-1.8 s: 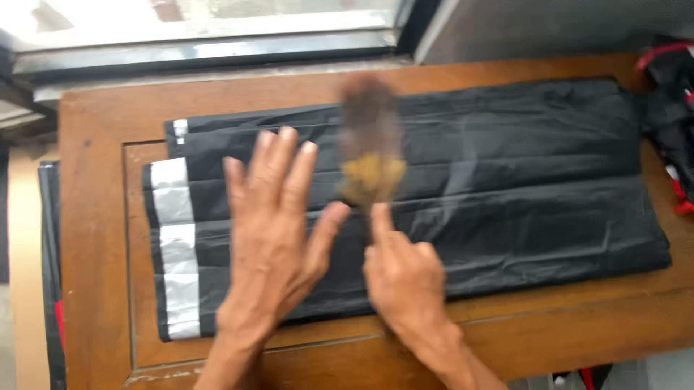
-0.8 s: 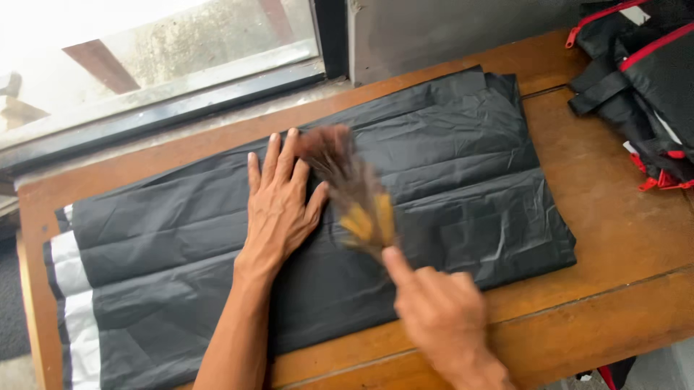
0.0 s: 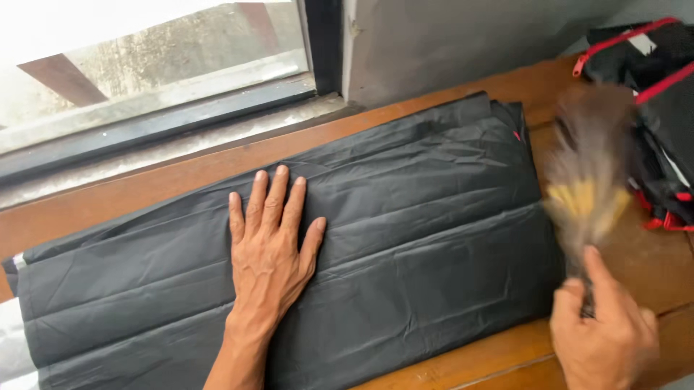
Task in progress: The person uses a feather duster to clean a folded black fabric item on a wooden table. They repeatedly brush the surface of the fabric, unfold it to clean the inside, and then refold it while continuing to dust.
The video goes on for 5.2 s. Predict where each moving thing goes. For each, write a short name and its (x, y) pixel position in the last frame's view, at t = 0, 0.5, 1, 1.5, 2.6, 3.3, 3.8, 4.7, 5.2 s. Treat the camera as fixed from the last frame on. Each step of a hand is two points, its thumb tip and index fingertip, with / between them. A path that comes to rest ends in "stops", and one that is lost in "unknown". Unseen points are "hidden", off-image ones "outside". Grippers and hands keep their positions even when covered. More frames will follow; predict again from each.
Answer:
black fabric with silver reflective stripe: (309, 265) (274, 294) (271, 302) (275, 286) (277, 283) (281, 289) (278, 264) (249, 289) (249, 296)
left hand: (320, 219)/(301, 180) (311, 217)/(292, 182) (311, 203)/(286, 167) (344, 224)/(311, 172) (429, 214)/(406, 155) (429, 245)/(411, 186) (419, 218)/(395, 154) (386, 211)/(370, 153) (227, 203)/(205, 166)
right hand: (586, 281)/(594, 252) (463, 255)/(475, 216) (313, 230)/(311, 184) (329, 213)/(325, 164) (405, 175)/(413, 121) (418, 207)/(438, 155) (394, 227)/(411, 167) (344, 214)/(364, 153) (334, 216)/(352, 154)

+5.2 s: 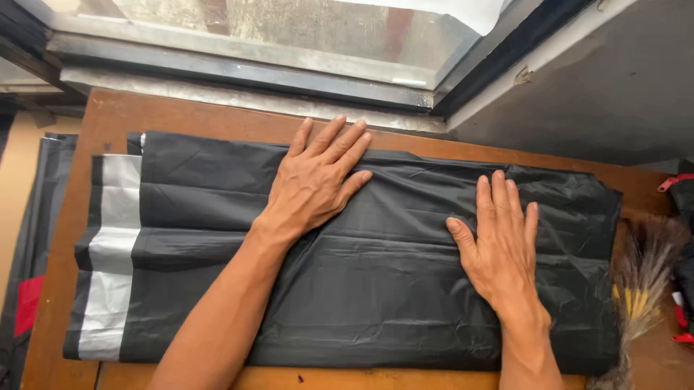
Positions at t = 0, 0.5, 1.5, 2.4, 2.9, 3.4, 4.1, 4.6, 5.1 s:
black fabric with silver reflective stripe: (347, 260) (339, 257) (402, 256) (341, 246) (311, 233) (367, 220) (380, 238) (374, 260) (368, 263)
left hand: (370, 173)/(370, 134) (368, 171)/(366, 130) (406, 224)/(388, 174) (245, 170)/(216, 125) (231, 171)/(215, 152) (239, 168)/(222, 131) (232, 169)/(219, 127) (230, 181)/(215, 130) (295, 186)/(296, 147)
right hand: (454, 223)/(485, 178) (361, 214)/(387, 162) (405, 219)/(430, 168) (262, 236)/(285, 181) (225, 280)/(255, 218) (337, 306)/(363, 242) (476, 310)/(496, 260) (537, 357)/(563, 338) (497, 222)/(506, 166)

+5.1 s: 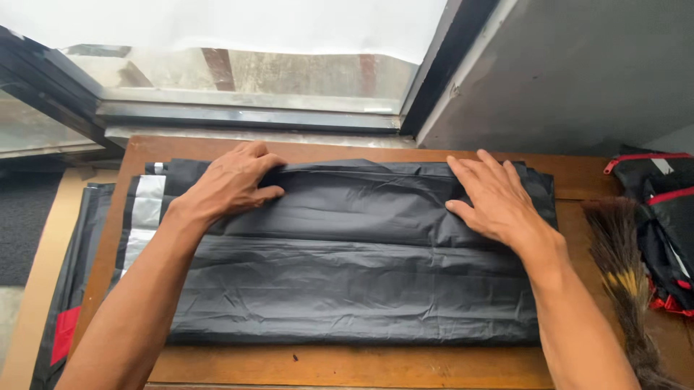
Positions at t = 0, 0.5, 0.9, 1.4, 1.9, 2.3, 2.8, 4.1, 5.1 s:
black fabric with silver reflective stripe: (347, 251) (346, 260) (356, 234) (339, 235) (298, 273) (322, 280) (284, 241) (288, 254) (284, 271)
left hand: (282, 193)/(281, 164) (268, 220)/(268, 183) (213, 204)/(221, 207) (279, 279)/(291, 237) (402, 324)/(408, 228) (432, 315)/(440, 242) (386, 304)/(401, 228) (398, 319)/(414, 244) (416, 340)/(439, 259)
right hand: (449, 205)/(450, 160) (463, 215)/(465, 179) (528, 219)/(525, 215) (440, 297)/(441, 269) (414, 312)/(405, 293) (407, 309)/(430, 246) (427, 249)/(445, 208) (444, 265)/(456, 225) (494, 256)/(516, 223)

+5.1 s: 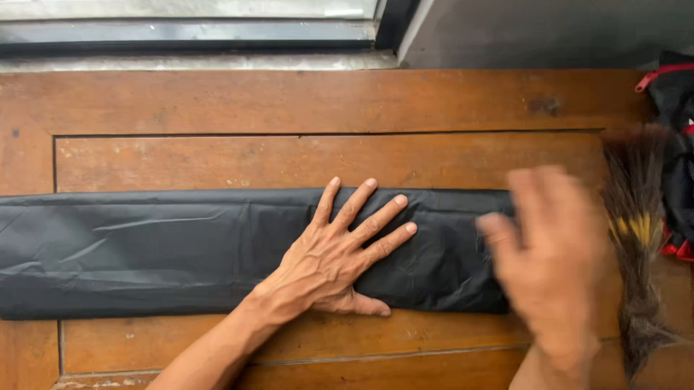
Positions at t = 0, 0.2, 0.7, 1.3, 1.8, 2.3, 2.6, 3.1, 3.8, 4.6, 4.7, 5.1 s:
black fabric with silver reflective stripe: (217, 255) (220, 254) (243, 253) (246, 251) (318, 245) (323, 245) (329, 246) (346, 242) (405, 228) (409, 221) (412, 220) (406, 220)
brown and yellow feather duster: (635, 231) (639, 231) (542, 237) (467, 253) (506, 226) (468, 225) (505, 223) (488, 216) (522, 203) (408, 225) (457, 209) (376, 226)
left hand: (387, 317)/(415, 226) (385, 318)/(413, 226) (383, 311)/(392, 209) (393, 311)/(398, 209) (385, 312)/(386, 207) (385, 307)/(382, 206) (386, 307)/(383, 206) (384, 308)/(382, 210) (384, 291)/(382, 213) (370, 297)/(378, 224) (363, 299)/(373, 235) (329, 305)/(321, 217)
right hand: (485, 218)/(518, 175) (630, 265)/(682, 244) (504, 286)/(547, 237) (469, 296)/(479, 268) (495, 275)/(509, 242) (450, 268)/(461, 235) (499, 269)/(509, 234) (483, 262)/(492, 228) (504, 247)/(517, 216) (409, 276)/(406, 234) (449, 259)/(458, 220) (372, 282)/(365, 239)

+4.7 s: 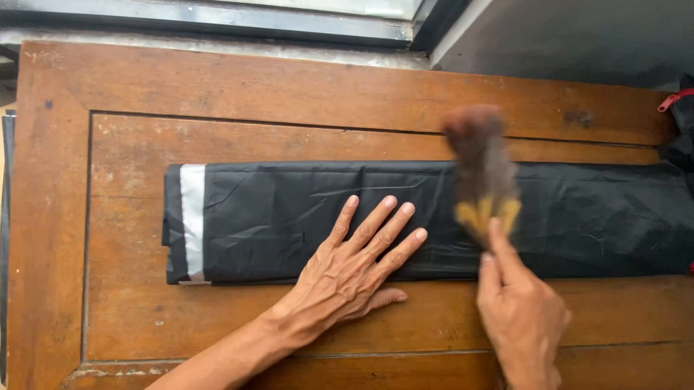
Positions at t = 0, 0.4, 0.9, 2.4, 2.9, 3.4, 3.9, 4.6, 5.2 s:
black fabric with silver reflective stripe: (439, 221) (435, 221) (425, 227) (405, 219) (413, 216) (330, 210) (349, 201) stops
brown and yellow feather duster: (487, 212) (400, 227) (348, 212) (448, 199) (368, 197) (427, 191) (476, 161) (406, 193) (390, 201)
left hand: (403, 296)/(426, 232) (372, 301)/(381, 212) (255, 206)/(225, 153) (230, 205)/(234, 159) (325, 273)/(309, 201) (313, 245)/(291, 181) (340, 256)/(383, 208) (380, 250)/(378, 252) (383, 247)/(379, 253)
right hand: (486, 261)/(495, 223) (410, 279)/(406, 237) (346, 267)/(347, 222) (427, 251)/(451, 210) (366, 249)/(373, 204) (404, 245)/(426, 202) (462, 209)/(484, 168) (424, 236)/(420, 198) (401, 248)/(399, 209)

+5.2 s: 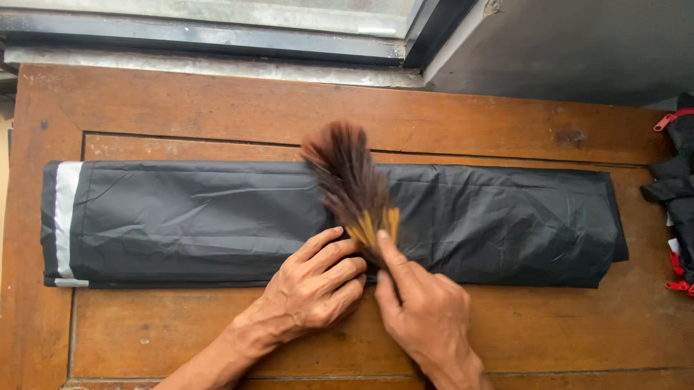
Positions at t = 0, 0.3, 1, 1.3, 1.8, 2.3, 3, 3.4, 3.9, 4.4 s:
black fabric with silver reflective stripe: (331, 222) (335, 220) (337, 221) (332, 218) (334, 216) (327, 218) (315, 227) (308, 226) (291, 226) (287, 227)
brown and yellow feather duster: (373, 225) (458, 202) (450, 205) (381, 222) (380, 222) (414, 217) (375, 226) (553, 203) (449, 209) (484, 198)
left hand: (359, 276)/(357, 281) (360, 269)/(353, 283) (359, 280)/(353, 288) (353, 274)/(349, 281) (353, 272)/(348, 280) (355, 274)/(342, 284) (367, 296)/(378, 276) (366, 293)/(389, 250) (376, 289)/(377, 229) (378, 289)/(379, 227)
right hand: (384, 273)/(382, 234) (454, 251)/(467, 215) (443, 256)/(457, 216) (386, 271)/(392, 229) (388, 270)/(386, 232) (412, 267)/(417, 224) (383, 276)/(379, 237) (527, 251)/(552, 214) (454, 260)/(456, 215) (475, 248)/(494, 213)

